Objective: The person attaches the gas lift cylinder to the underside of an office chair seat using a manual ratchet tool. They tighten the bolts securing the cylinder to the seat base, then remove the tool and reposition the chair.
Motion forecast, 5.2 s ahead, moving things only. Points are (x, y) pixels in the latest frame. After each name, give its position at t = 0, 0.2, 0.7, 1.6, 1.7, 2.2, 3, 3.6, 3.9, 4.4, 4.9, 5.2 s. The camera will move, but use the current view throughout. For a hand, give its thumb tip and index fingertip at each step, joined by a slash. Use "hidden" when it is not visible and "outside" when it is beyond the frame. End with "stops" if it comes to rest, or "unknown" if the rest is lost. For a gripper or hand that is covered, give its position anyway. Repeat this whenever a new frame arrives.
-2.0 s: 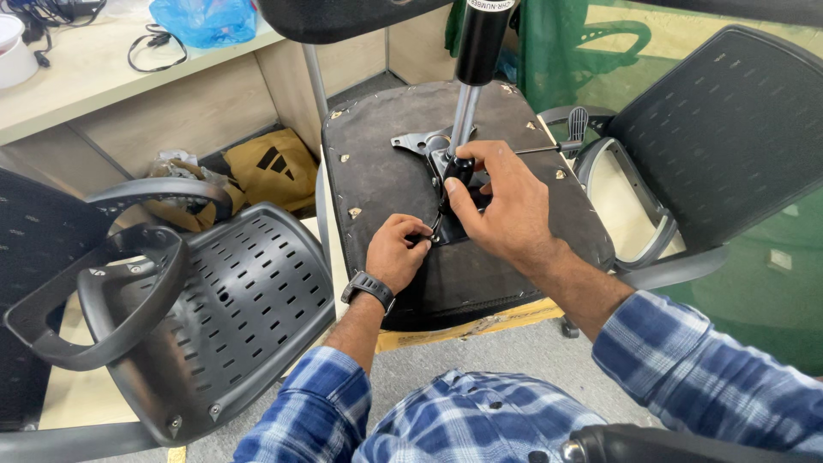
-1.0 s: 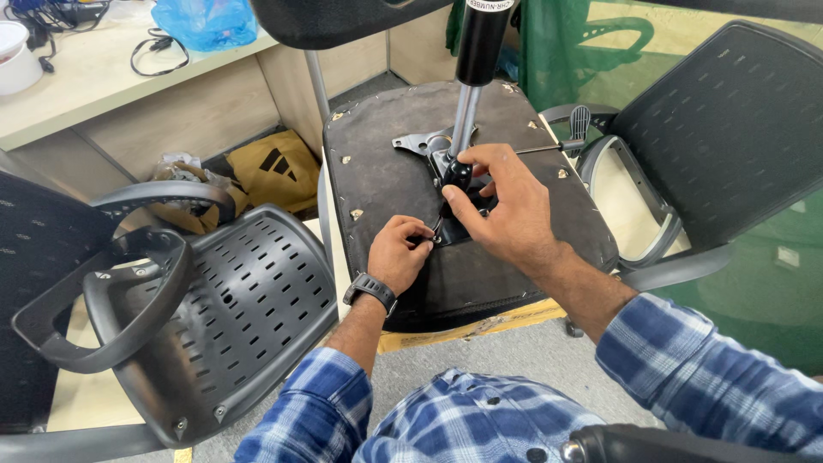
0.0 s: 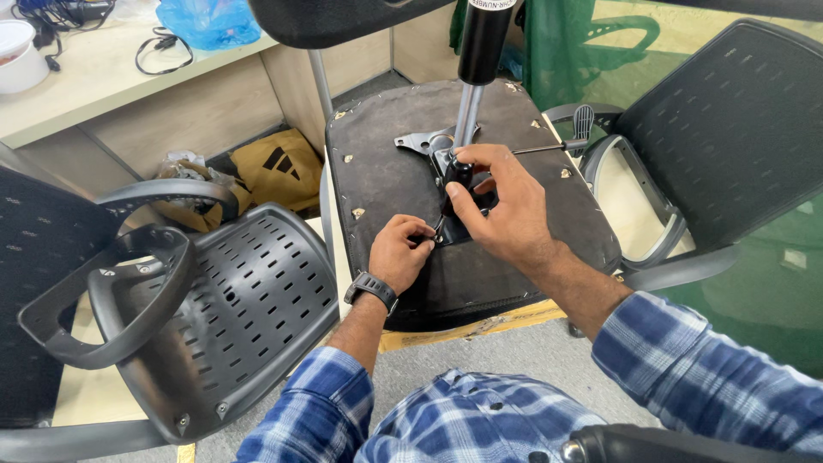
black-handled screwdriver: (454, 189) (453, 189) (452, 189) (448, 190) (449, 188) (449, 187) (450, 188) (453, 187) (455, 187) (460, 179) (447, 167) (413, 168)
small silver bolt: (438, 239) (439, 238) (438, 238) (438, 239) (437, 239) (437, 238) (436, 239) (436, 237) (439, 236) (437, 236) (441, 222) (441, 222)
left hand: (430, 243)/(431, 235) (430, 243)/(431, 234) (431, 243)/(432, 234) (430, 242)/(431, 235) (430, 243)/(431, 235) (430, 242)/(431, 236) (430, 243)/(431, 235) (430, 242)/(431, 235) (432, 242)/(433, 237) (431, 241)/(432, 234) (459, 183)/(462, 177) (430, 170)/(427, 175)
right hand: (452, 188)/(463, 157) (448, 189)/(463, 157) (443, 194)/(461, 159) (447, 195)/(458, 157) (440, 199)/(455, 162) (440, 198)/(459, 163) (444, 188)/(462, 157) (443, 192)/(461, 157) (449, 187)/(464, 150) (450, 175)/(473, 145) (446, 145)/(472, 125) (474, 55)/(531, 37)

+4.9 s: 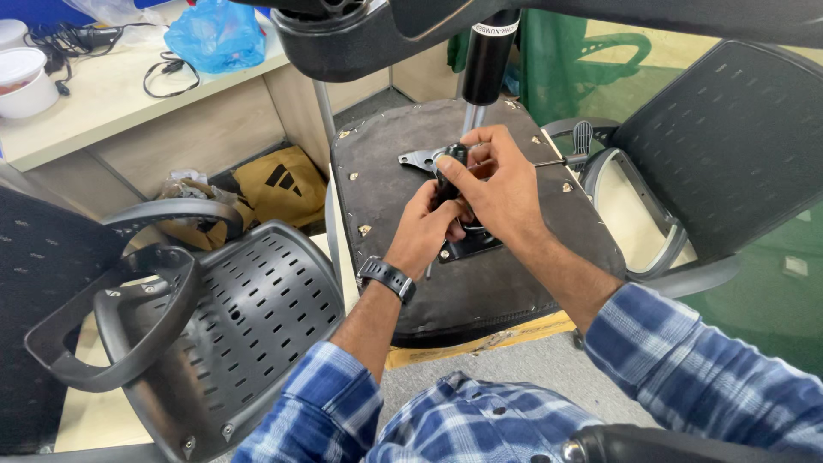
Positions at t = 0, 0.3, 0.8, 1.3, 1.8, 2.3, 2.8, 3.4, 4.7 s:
black-handled screwdriver: (446, 186) (413, 187) (328, 209) (325, 227) (364, 216) (410, 232) (407, 238) (407, 238) (424, 233)
gas lift cylinder with mounting plate and wheeled base: (476, 113) (476, 113) (478, 97) (475, 72) (473, 88) (473, 101) (474, 102) (477, 103) (483, 104)
small silver bolt: (444, 253) (444, 253) (444, 253) (444, 253) (444, 253) (444, 253) (427, 258) (434, 255) (445, 249)
left hand: (459, 202)/(462, 195) (430, 189)/(427, 194) (344, 219)/(322, 221) (354, 227)/(333, 241) (385, 221)/(377, 225) (430, 239)/(424, 253) (429, 247)/(428, 254) (437, 250)/(430, 247) (447, 250)/(439, 258)
right hand: (446, 166)/(470, 146) (471, 79)/(527, 61) (456, 53)/(489, 43) outside (456, 29)/(485, 5) (452, 40)/(490, 17) (457, 40)/(495, 22) (459, 44)/(495, 23) (466, 46)/(503, 26)

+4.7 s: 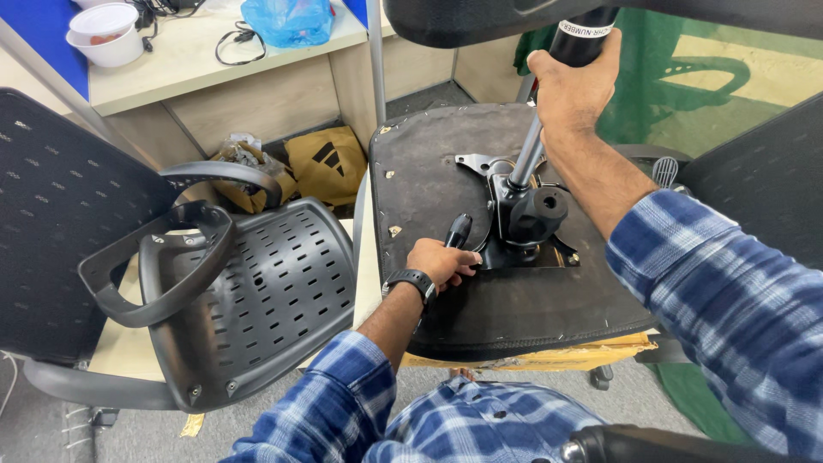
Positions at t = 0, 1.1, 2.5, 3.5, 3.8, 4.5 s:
black-handled screwdriver: (455, 239) (458, 238) (478, 250) (528, 287) (553, 311) (585, 343)
small silver bolt: (477, 264) hidden hidden (576, 310) (638, 364) outside
small silver bolt: (574, 258) (574, 258) (565, 269) (557, 306) (585, 337) (654, 387)
left hand: (476, 260)/(466, 266) (469, 255)/(462, 265) (483, 269)/(473, 265) (549, 304)/(542, 298) (574, 329)/(562, 322) (610, 369)/(592, 355)
right hand: (535, 57)/(578, 42) (532, 61)/(574, 45) (561, 277)/(569, 262) (566, 302)/(550, 291) (579, 320)/(567, 311) (615, 352)/(597, 337)

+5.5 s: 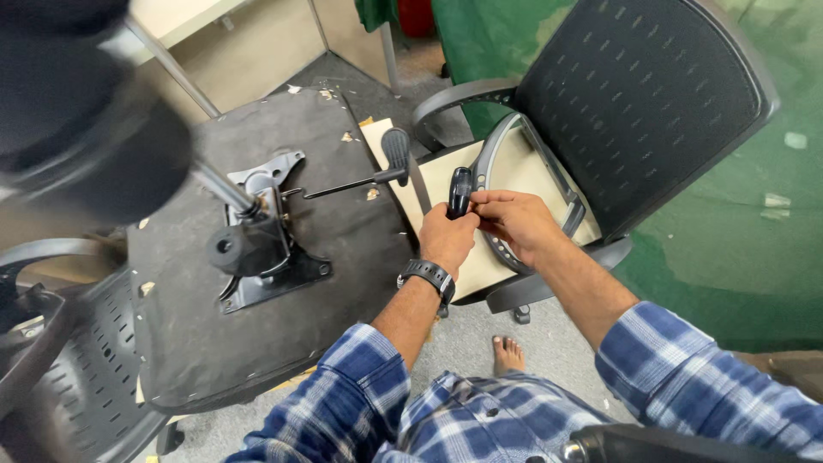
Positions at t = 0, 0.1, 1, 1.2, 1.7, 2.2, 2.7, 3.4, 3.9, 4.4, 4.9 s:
black-handled screwdriver: (458, 205) (469, 198) (496, 219) (497, 215) (504, 204) (480, 229) (432, 245) (383, 253) (418, 311) (428, 296) (448, 214)
black chair seat: (270, 242) (270, 242) (270, 242) (270, 242) (270, 242) (270, 242) (270, 242) (270, 242) (293, 234) (304, 227) (309, 250)
small silver bolt: hidden hidden (522, 201) (517, 205) hidden hidden hidden (446, 251) hidden hidden hidden
left hand: (476, 216)/(471, 214) (489, 206)/(483, 207) (510, 224)/(505, 221) (510, 220)/(507, 219) (520, 208)/(514, 207) (484, 233)/(478, 227) (301, 282)/(308, 275) (184, 182)/(179, 180) (206, 148)/(182, 125) (194, 136)/(178, 123) (166, 190)/(131, 190)
right hand: (483, 206)/(473, 200) (496, 201)/(484, 194) (520, 207)/(516, 205) (517, 212)/(515, 206) (521, 189)/(521, 189) (469, 206)/(471, 222) (399, 219)/(416, 230) (360, 229)/(366, 236) (393, 279)/(414, 293) (404, 265)/(429, 279) (418, 206)/(448, 210)

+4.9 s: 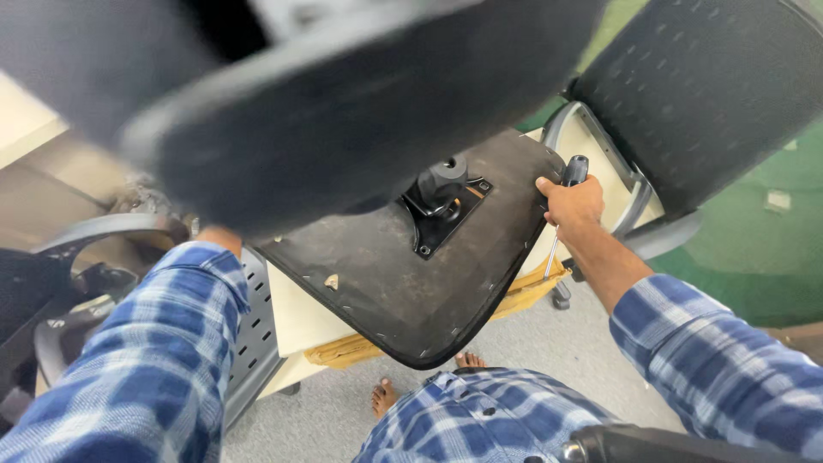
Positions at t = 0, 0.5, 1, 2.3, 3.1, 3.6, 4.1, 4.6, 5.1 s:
black-handled screwdriver: (570, 189) (547, 131) (541, 124) (573, 201) (515, 108) (523, 146) (532, 189) (537, 237) (536, 175)
black chair seat: (409, 231) (401, 205) (410, 216) (402, 220) (410, 205) (400, 223) (381, 222) (385, 226) (391, 223)
left hand: (271, 171)/(230, 172) (264, 238)/(216, 254) (275, 273)/(233, 292) (255, 176)/(240, 201) (247, 240)/(233, 261) (259, 277)/(237, 316) (233, 203)/(204, 209) (251, 197)/(236, 200) (258, 261)/(242, 268)
right hand: (539, 182)/(566, 187) (515, 130)/(540, 129) (510, 124)/(532, 129) (534, 199)/(558, 204) (491, 129)/(510, 120) (464, 128)/(482, 114) (505, 190)/(525, 187) (509, 222)/(519, 234) (509, 169)/(522, 180)

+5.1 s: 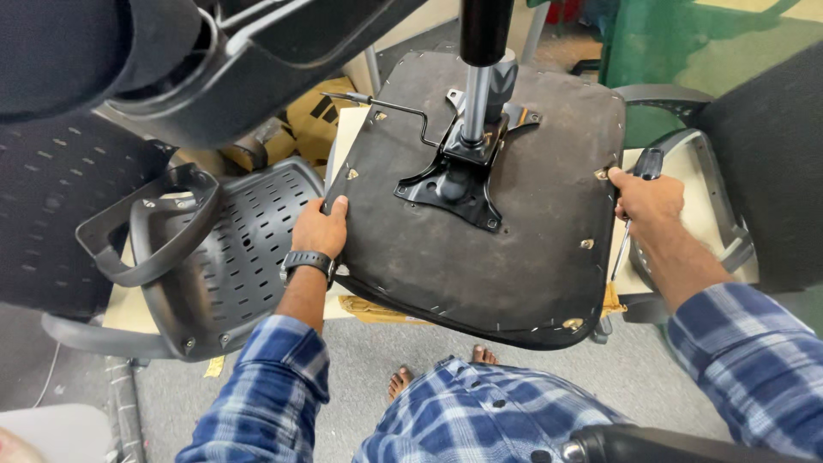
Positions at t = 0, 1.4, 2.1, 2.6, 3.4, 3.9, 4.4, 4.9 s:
black-handled screwdriver: (642, 185) (522, 147) (519, 189) (531, 206) (539, 202) (537, 201) (535, 202) (631, 202)
gas lift cylinder with mounting plate and wheeled base: (478, 78) (470, 76) (469, 89) (466, 87) (477, 95) (474, 99) stops
left hand: (342, 199)/(324, 202) (512, 61)/(481, 53) (496, 78)/(489, 48) (409, 183)/(396, 168) (413, 213)/(411, 216) (411, 216)/(409, 219) (410, 217)/(407, 218) (360, 204)/(324, 208)
right hand: (613, 172)/(624, 187) (495, 135)/(507, 135) (490, 178)/(502, 177) (511, 220)/(521, 213) (523, 217)/(527, 215) (524, 218)/(526, 218) (522, 219)/(524, 219) (591, 181)/(603, 192)

